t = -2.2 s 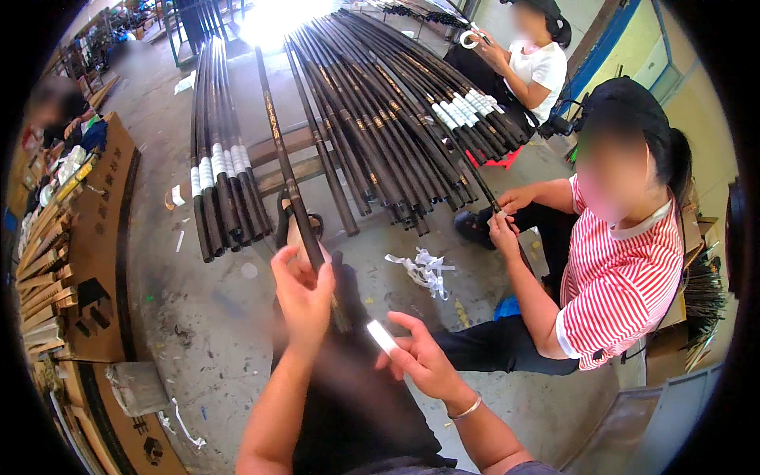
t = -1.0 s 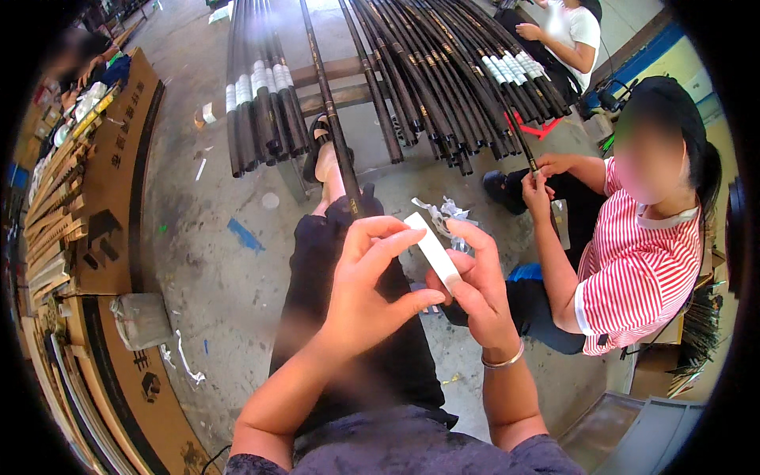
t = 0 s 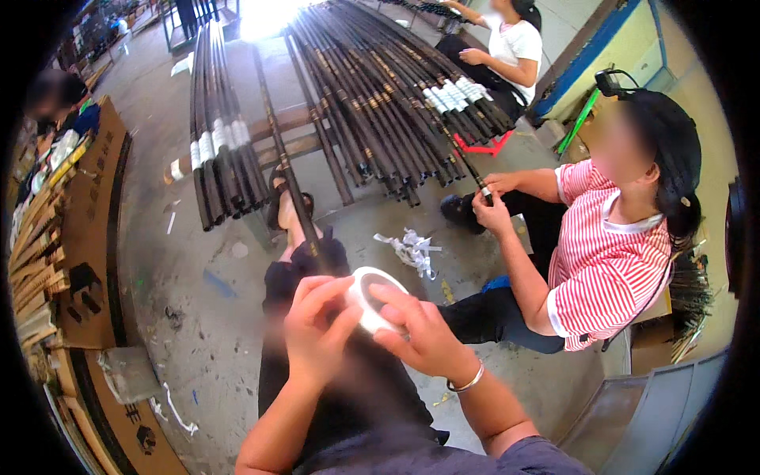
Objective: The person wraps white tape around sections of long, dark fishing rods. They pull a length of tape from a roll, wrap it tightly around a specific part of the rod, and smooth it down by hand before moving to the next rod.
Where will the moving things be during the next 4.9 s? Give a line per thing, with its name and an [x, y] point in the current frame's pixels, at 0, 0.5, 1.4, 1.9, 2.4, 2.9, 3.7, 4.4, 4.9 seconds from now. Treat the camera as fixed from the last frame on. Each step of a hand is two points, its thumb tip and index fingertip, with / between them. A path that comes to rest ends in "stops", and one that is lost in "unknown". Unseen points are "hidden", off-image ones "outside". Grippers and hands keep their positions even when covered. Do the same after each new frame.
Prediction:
dark fishing rod with gold lettering: [284, 160] [284, 160] [284, 160] [284, 160] [282, 152] [294, 224] [294, 259] [300, 259] [301, 258]
roll of white tape: [380, 302] [381, 313] [379, 318] [392, 327] [401, 329] [375, 310] [335, 320] stops
left hand: [359, 309]/[354, 289] [363, 321]/[357, 305] [350, 339]/[347, 339] [274, 296]/[278, 287] [291, 183]/[301, 187] [328, 318]/[317, 301] [337, 360]/[304, 335] [334, 357]/[321, 336] [327, 357]/[326, 334]
right hand: [375, 337]/[377, 287] [377, 348]/[375, 300] [373, 351]/[363, 321] [400, 345]/[390, 337] [410, 341]/[402, 336] [390, 324]/[382, 318] [320, 323]/[327, 329] [328, 326]/[335, 331] [322, 328]/[328, 334]

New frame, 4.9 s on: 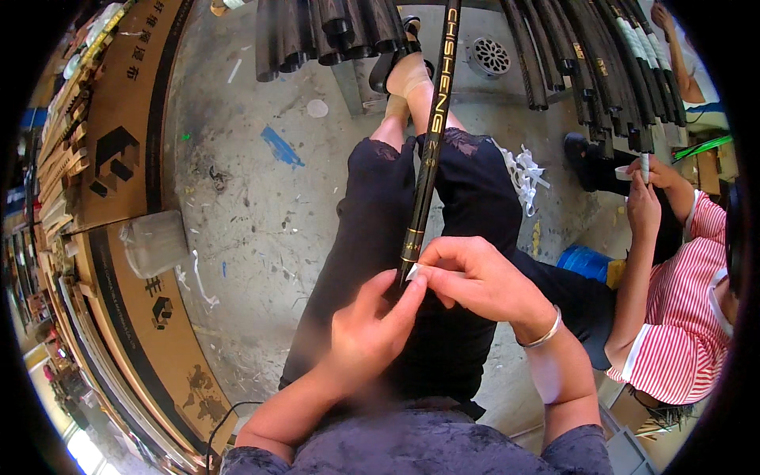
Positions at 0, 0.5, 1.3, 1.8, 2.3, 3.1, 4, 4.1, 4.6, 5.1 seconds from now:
dark fishing rod with gold lettering: [429, 163] [429, 157] [429, 151] [432, 154] [431, 154] [430, 150] [423, 164] [423, 164] [411, 165] [413, 171]
roll of white tape: [442, 271] [441, 268] [444, 268] [445, 268] [444, 269] [442, 269] [440, 275] [439, 275] [438, 273] [457, 264]
left hand: [405, 304]/[420, 279] [407, 304]/[410, 270] [408, 303]/[407, 269] [408, 304]/[406, 269] [408, 303]/[406, 268] [403, 300]/[401, 265] [402, 309]/[394, 270] [402, 310]/[392, 271] [404, 306]/[387, 272] [405, 303]/[386, 273]

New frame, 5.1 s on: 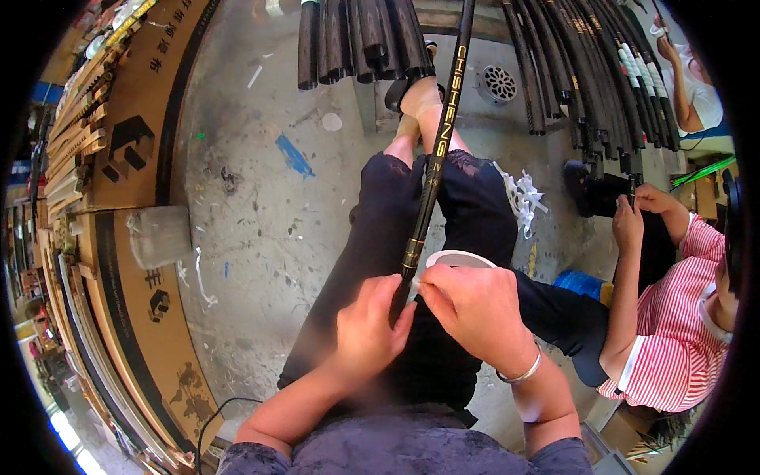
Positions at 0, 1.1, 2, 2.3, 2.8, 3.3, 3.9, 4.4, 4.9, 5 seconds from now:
roll of white tape: [461, 268] [443, 278] stops
left hand: [409, 306]/[395, 274] [408, 306]/[414, 279] [406, 306]/[407, 274] stops
right hand: [426, 288]/[435, 287] [417, 280]/[420, 286] stops

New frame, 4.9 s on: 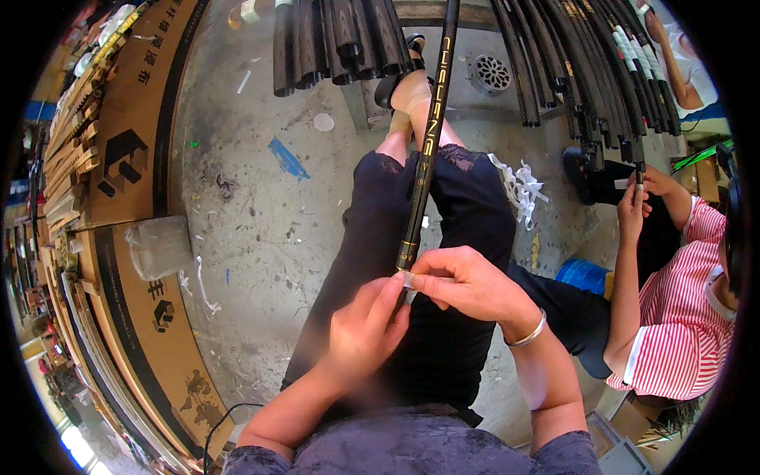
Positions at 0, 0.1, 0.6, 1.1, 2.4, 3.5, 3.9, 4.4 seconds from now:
dark fishing rod with gold lettering: [425, 171] [425, 170] [425, 169] [424, 169] [419, 170] [416, 156] [416, 158] [412, 163]
right hand: [411, 281]/[418, 290] [411, 280]/[417, 289] [413, 280]/[419, 289] [412, 282]/[418, 287] [421, 292]/[419, 270] [421, 284]/[419, 263] [422, 290]/[419, 265] [421, 287]/[414, 285]

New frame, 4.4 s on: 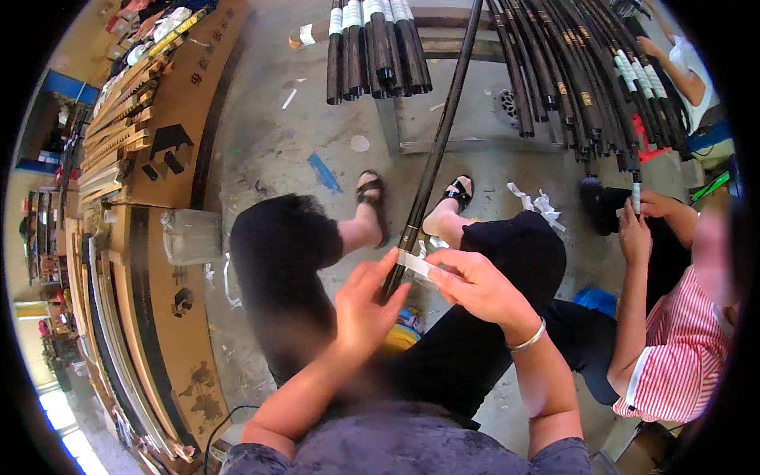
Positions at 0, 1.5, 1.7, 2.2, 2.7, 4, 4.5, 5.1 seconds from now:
dark fishing rod with gold lettering: [431, 170] [435, 180] [436, 182] [430, 183] stops
left hand: [403, 286]/[395, 248] [399, 288]/[394, 251] [400, 289]/[389, 253] [399, 291]/[382, 260] [397, 291]/[378, 262] [410, 293]/[390, 268] [407, 288]/[394, 274] [405, 290]/[396, 278]
right hand: [432, 274]/[426, 276] [426, 279]/[418, 272] [426, 279]/[419, 272] [425, 275]/[419, 269] [424, 276]/[417, 268] [423, 271]/[422, 255] stops

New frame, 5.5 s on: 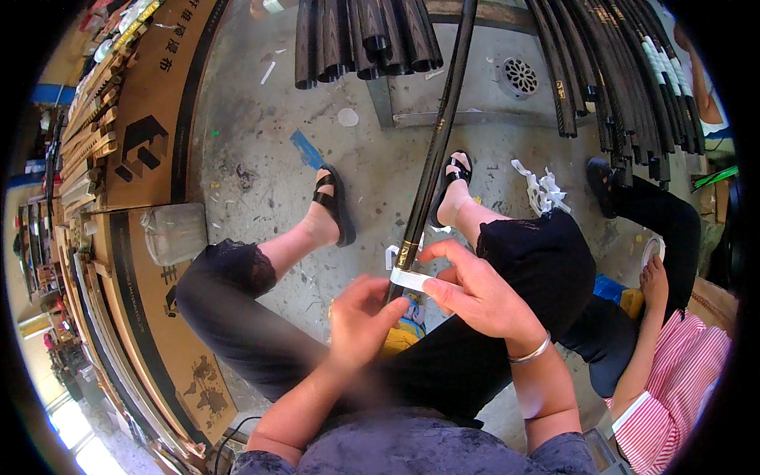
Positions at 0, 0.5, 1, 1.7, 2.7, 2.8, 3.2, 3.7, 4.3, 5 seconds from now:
left hand: [405, 301]/[397, 289] [400, 300]/[386, 285] [396, 301]/[384, 285] [390, 302]/[379, 283] [407, 306]/[396, 281] [405, 306]/[397, 281] [405, 306]/[398, 282] [407, 305]/[394, 278] [404, 303]/[386, 266] [396, 299]/[382, 275]

